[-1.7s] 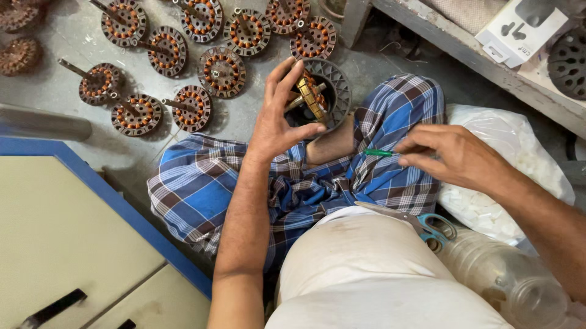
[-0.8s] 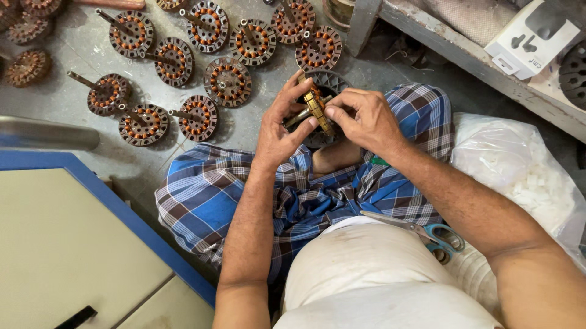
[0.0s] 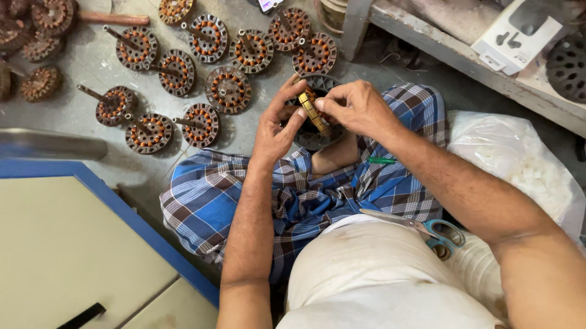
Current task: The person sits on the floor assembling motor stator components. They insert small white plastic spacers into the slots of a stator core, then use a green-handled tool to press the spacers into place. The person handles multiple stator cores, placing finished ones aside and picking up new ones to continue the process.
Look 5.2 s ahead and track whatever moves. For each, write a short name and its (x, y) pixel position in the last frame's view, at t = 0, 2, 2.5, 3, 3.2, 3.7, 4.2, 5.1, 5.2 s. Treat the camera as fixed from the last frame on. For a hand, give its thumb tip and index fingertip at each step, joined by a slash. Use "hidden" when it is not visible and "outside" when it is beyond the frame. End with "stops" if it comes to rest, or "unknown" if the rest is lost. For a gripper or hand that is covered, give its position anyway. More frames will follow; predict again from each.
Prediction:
small white plastic spacer: hidden hidden hidden hidden hidden hidden (431, 128) (431, 130) (418, 136)
left hand: (303, 113)/(301, 84) (267, 110)/(257, 92) (274, 111)/(263, 92) (277, 112)/(266, 91) (278, 111)/(269, 92) (278, 114)/(271, 98) (281, 114)/(276, 97) (314, 128)/(313, 115) (345, 148)/(346, 136)

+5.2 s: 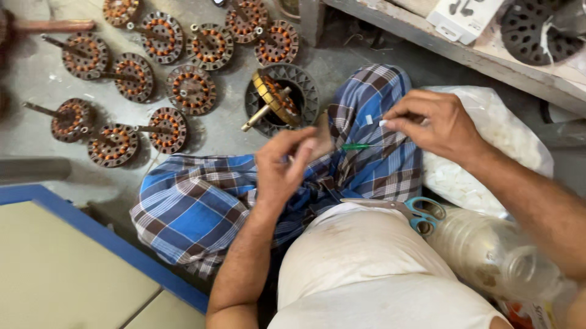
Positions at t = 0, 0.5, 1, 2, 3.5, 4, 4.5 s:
small white plastic spacer: (383, 123) (339, 156) (321, 155) (284, 107) stops
left hand: (310, 143)/(309, 131) (330, 157)/(338, 158) (318, 160)/(313, 157) (274, 118)/(252, 75) (278, 116)/(259, 79) (275, 113)/(260, 81) (271, 118)/(255, 97)
right hand: (389, 126)/(388, 118) (359, 159)/(347, 152) (332, 158)/(326, 149) (290, 110)/(285, 101) (291, 112)/(288, 105) (295, 110)/(289, 103) (292, 106)/(287, 100)

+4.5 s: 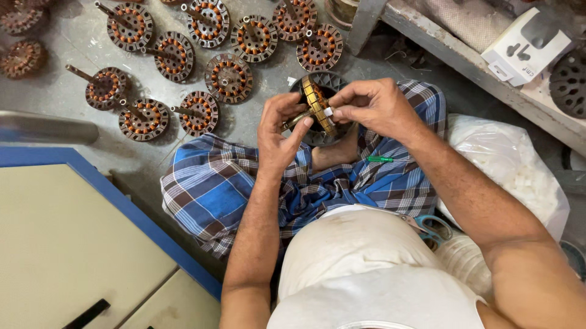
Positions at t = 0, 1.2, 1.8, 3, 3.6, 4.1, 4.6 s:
small white plastic spacer: (328, 111) (315, 123) hidden hidden hidden hidden hidden
small white plastic spacer: hidden hidden hidden (418, 137) (368, 165) (356, 161) (355, 169)
left hand: (313, 120)/(303, 97) (313, 123)/(309, 117) (308, 118)/(308, 109) (337, 151)/(305, 89) (354, 170)/(363, 165) (351, 167)/(347, 162) (350, 168)/(346, 165)
right hand: (337, 112)/(333, 105) (327, 118)/(325, 110) (370, 119)/(366, 107) (416, 145)/(417, 130) (376, 174)/(372, 165) (364, 166)/(359, 152) (360, 166)/(360, 158)

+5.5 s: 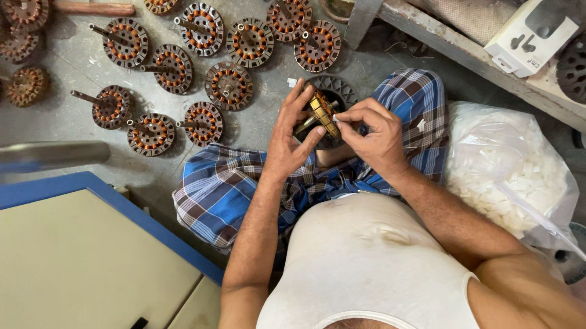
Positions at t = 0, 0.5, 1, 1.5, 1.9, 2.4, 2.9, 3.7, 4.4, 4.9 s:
copper-wound stator with yellow rim and shaft: (323, 114) (322, 113) (321, 117) (321, 117) (320, 117) (320, 118) (321, 120) (315, 113) (327, 127) (324, 127)
green-handled screwdriver: (377, 153) (377, 153) (377, 153) (377, 153) (377, 153) (377, 153) (377, 153) (377, 153) (387, 125) (367, 110)
left hand: (326, 128)/(310, 89) (326, 129)/(310, 90) (318, 126)/(308, 93) (320, 126)/(307, 94) (323, 134)/(314, 122) (321, 133)/(315, 123) (321, 133)/(318, 124) (308, 131)/(301, 114) (328, 147)/(328, 120) (336, 153)/(328, 120)
right hand: (341, 123)/(341, 117) (338, 123)/(340, 119) (338, 130)/(334, 123) (335, 121)/(332, 115) (334, 124)/(332, 118) (339, 120)/(335, 115) (338, 124)/(333, 118) (373, 128)/(369, 121) (375, 143)/(371, 129) (348, 119)/(361, 103)

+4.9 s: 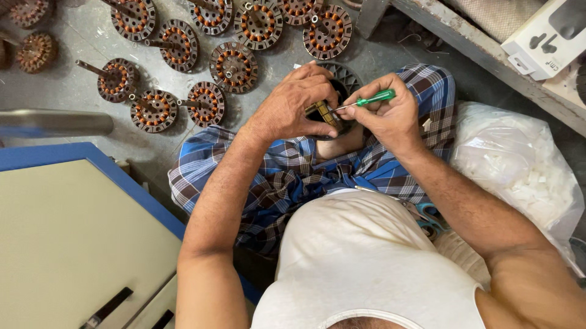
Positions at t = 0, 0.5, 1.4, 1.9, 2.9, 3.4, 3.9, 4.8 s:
copper-wound stator with yellow rim and shaft: (326, 111) (329, 111) (328, 113) (327, 112) (328, 111) (327, 98) (333, 99) (329, 102)
green-handled screwdriver: (372, 99) (375, 102) (369, 111) (374, 107) (382, 111) (360, 91) (366, 85) (362, 94)
left hand: (336, 140)/(332, 106) (338, 139)/(334, 107) (338, 138)/(332, 110) (337, 139)/(331, 109) (335, 137)/(331, 99) (346, 133)/(311, 65) (335, 115)/(320, 62) (323, 112)/(317, 71)
right hand: (352, 107)/(367, 91) (353, 106)/(374, 94) (346, 110)/(368, 103) (350, 108)/(372, 99) (359, 101)/(368, 94) (343, 101)/(344, 91) (350, 96)/(351, 87) (340, 104)/(342, 94)

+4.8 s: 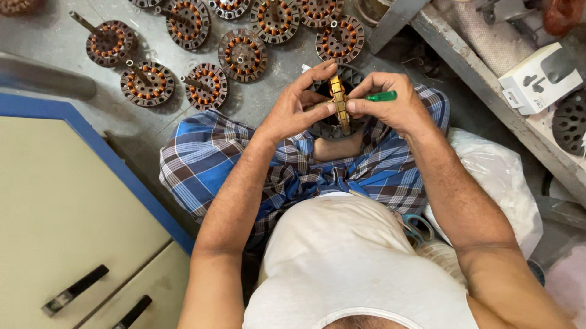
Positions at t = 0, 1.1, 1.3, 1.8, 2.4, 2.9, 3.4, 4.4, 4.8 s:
green-handled screwdriver: (379, 97) (403, 81) (383, 90) (362, 97) (358, 96) (369, 108) (368, 109) (367, 104) (380, 86)
left hand: (333, 111)/(334, 70) (329, 118)/(331, 77) (332, 121)/(332, 82) (328, 114)/(329, 81) (328, 115)/(329, 85) (332, 122)/(329, 76) stops
right hand: (350, 106)/(353, 97) (376, 94)/(383, 82) (360, 104)/(366, 94) (341, 106)/(342, 102) (341, 103)/(340, 102) (346, 113)/(344, 106) (345, 109)/(344, 105) (341, 104)/(343, 101) (359, 95)/(359, 85)

